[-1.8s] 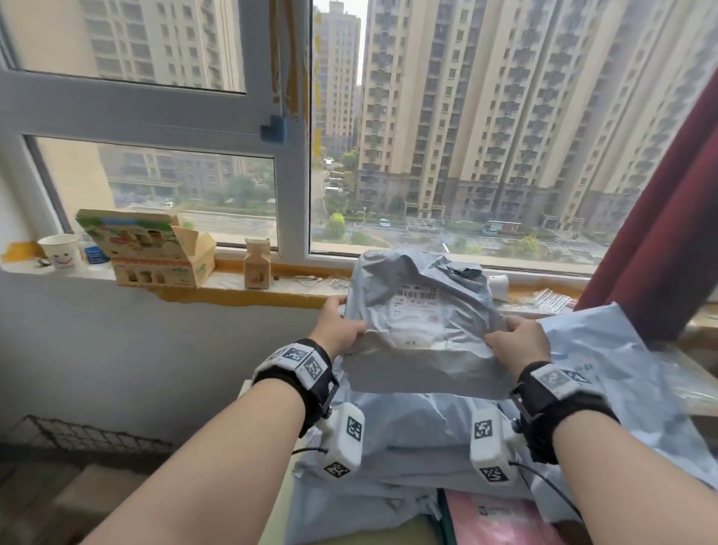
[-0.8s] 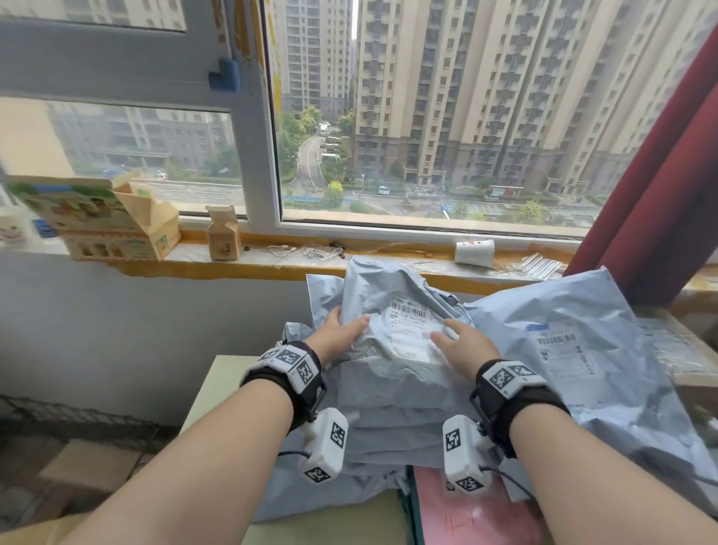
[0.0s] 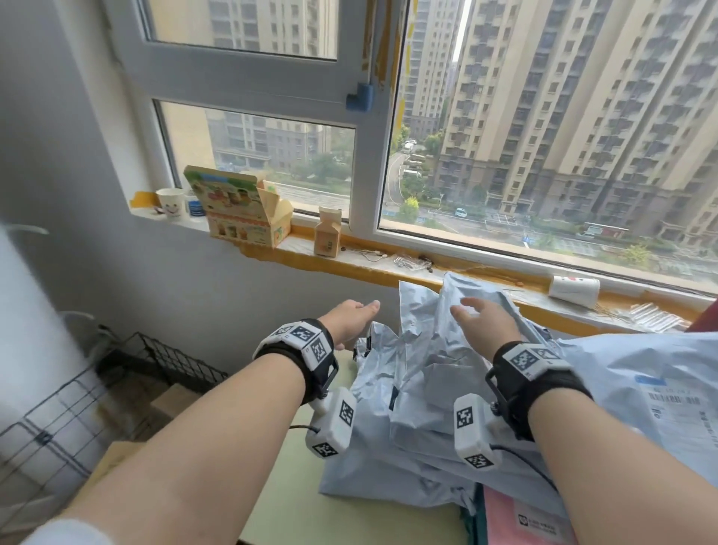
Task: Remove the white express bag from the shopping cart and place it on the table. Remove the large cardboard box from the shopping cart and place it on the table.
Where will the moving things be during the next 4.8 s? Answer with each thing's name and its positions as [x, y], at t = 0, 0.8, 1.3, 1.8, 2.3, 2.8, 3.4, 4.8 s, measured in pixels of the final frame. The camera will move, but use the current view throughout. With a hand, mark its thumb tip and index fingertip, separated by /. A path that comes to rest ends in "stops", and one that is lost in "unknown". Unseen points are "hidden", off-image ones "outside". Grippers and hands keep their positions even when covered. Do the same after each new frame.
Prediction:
large yellowish cardboard box with handwriting: [112, 463] [112, 463] [112, 463] [112, 463] [112, 463] [112, 463] [62, 521] outside
left hand: [377, 299]/[361, 307] [120, 321]/[122, 334] outside outside outside outside outside outside
right hand: [453, 305]/[459, 300] [248, 304]/[253, 304] [134, 357]/[146, 356] [83, 397]/[98, 394] [88, 405]/[99, 405] [110, 442]/[118, 445] [143, 462]/[154, 447] [120, 374]/[135, 368]

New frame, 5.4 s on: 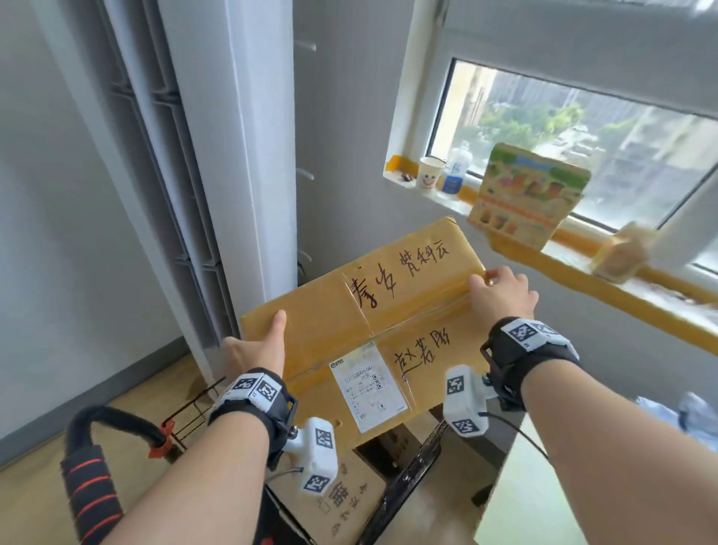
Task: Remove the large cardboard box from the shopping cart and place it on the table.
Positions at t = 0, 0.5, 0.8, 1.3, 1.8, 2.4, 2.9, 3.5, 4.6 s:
large yellowish cardboard box with handwriting: [370, 335] [477, 378] [480, 395] [503, 413] [549, 419] [571, 440] [573, 438] [565, 419] [565, 419]
left hand: [278, 312]/[235, 340] [383, 328]/[345, 340] [402, 335]/[367, 349] [413, 367]/[382, 353] [477, 392]/[452, 383] [543, 419]/[496, 399] [552, 399]/[510, 380] [525, 377]/[495, 374] [276, 380]/[269, 391]
right hand: [480, 278]/[487, 274] [644, 314]/[641, 324] [622, 353]/[640, 362] [589, 415]/[593, 381] [606, 421]/[604, 396] [631, 423]/[625, 400] [632, 393]/[628, 371] [603, 364]/[594, 370] [343, 369]/[347, 373]

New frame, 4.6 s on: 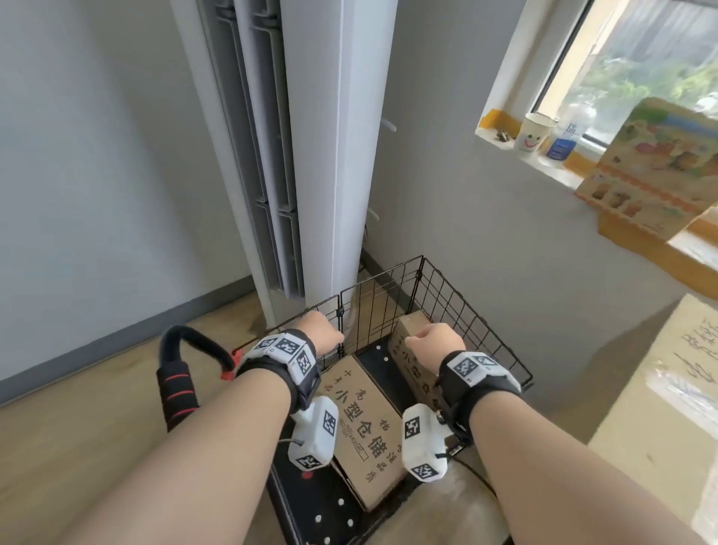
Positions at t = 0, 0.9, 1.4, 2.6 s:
printed brown cardboard box with white label: [361, 427] [361, 427] [354, 450] [361, 417]
left hand: [341, 335]/[334, 345] [323, 396]/[309, 409] [333, 422]/[319, 438] [317, 404]/[318, 403]
right hand: [410, 337]/[413, 341] [365, 372]/[368, 378] [375, 396]/[380, 394] [401, 385]/[401, 394]

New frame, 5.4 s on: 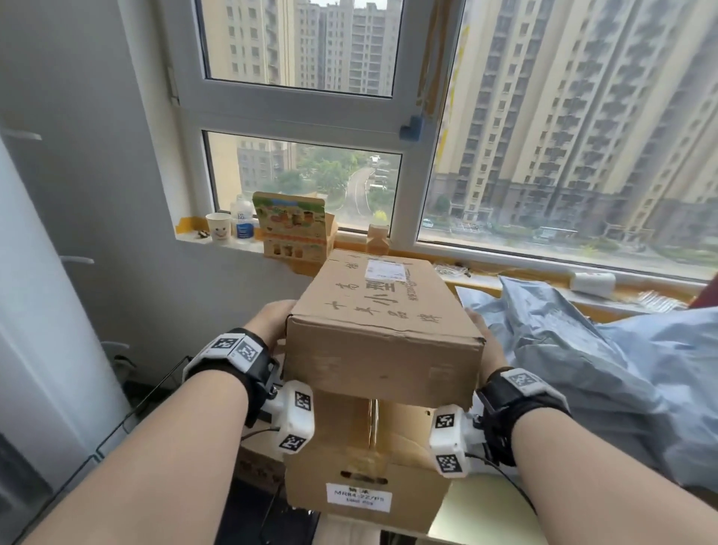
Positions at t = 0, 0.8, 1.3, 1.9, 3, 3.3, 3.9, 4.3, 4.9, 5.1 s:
printed brown cardboard box with white label: [384, 320] [386, 342] [397, 334] stops
left hand: [311, 296]/[310, 309] [328, 327]/[327, 341] [280, 298]/[285, 316] [141, 338]/[153, 355] [111, 432]/[120, 432] [146, 447]/[153, 451] [212, 430]/[219, 434] [213, 442]/[219, 441] [211, 451]/[215, 451] [206, 454]/[211, 455]
right hand: [460, 314]/[444, 338] [440, 333]/[459, 337] [398, 296]/[399, 297] [254, 309]/[256, 307] [180, 432]/[181, 430] [206, 445]/[210, 446] [251, 441]/[264, 433] [249, 470]/[263, 447] [244, 493]/[265, 443] [248, 493]/[263, 442]

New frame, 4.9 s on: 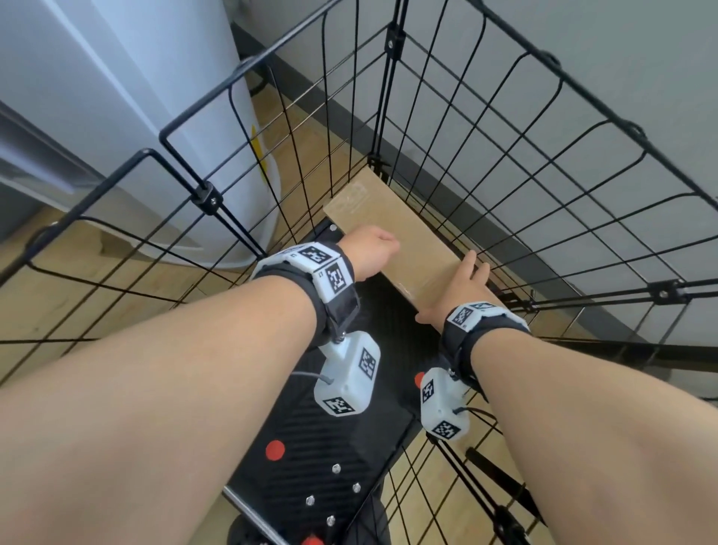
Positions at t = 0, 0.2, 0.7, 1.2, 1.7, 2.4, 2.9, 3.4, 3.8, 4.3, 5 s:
printed brown cardboard box with clear tape: [421, 253] [423, 260] [404, 288] [423, 279] [467, 265] hidden hidden hidden hidden hidden hidden
left hand: [399, 241]/[397, 237] [390, 244]/[389, 241] [347, 234]/[352, 223] [336, 189]/[344, 161] unknown
right hand: [421, 321]/[471, 256] [426, 323]/[470, 253] [427, 354]/[443, 274] [486, 359]/[478, 238] [674, 486]/[655, 188] unknown

